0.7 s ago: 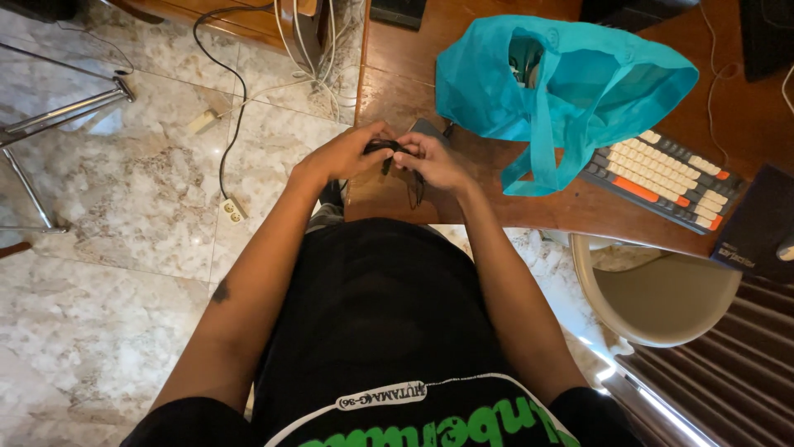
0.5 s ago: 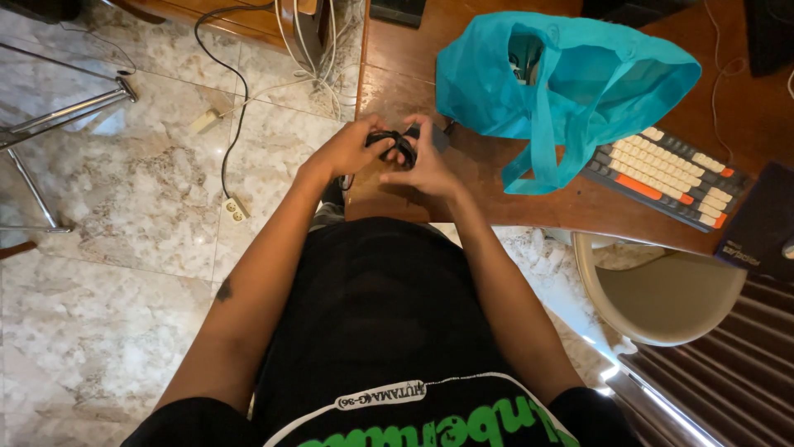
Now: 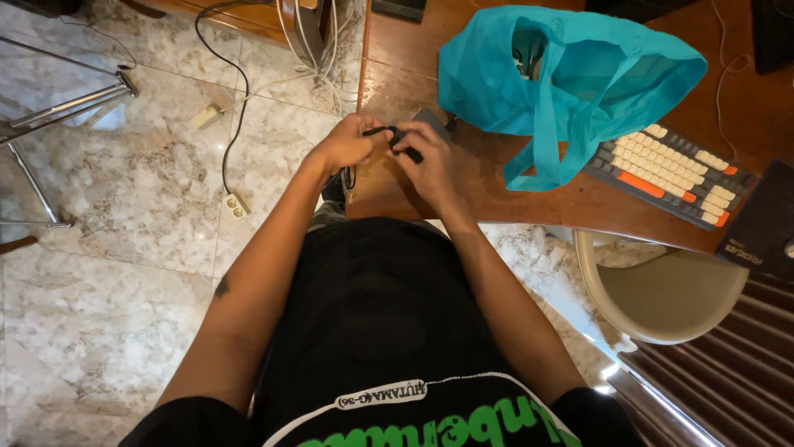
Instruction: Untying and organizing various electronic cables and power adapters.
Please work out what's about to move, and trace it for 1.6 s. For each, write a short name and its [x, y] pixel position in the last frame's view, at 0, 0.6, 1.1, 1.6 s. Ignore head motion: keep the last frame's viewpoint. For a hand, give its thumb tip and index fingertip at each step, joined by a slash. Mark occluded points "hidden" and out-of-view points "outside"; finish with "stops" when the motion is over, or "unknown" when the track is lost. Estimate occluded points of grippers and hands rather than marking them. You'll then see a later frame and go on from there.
black coiled cable: [390, 138] [397, 144] [393, 152] [389, 172]
left hand: [391, 134]/[388, 140] [393, 143]/[394, 129] [389, 158]/[393, 139] [389, 177]/[389, 160]

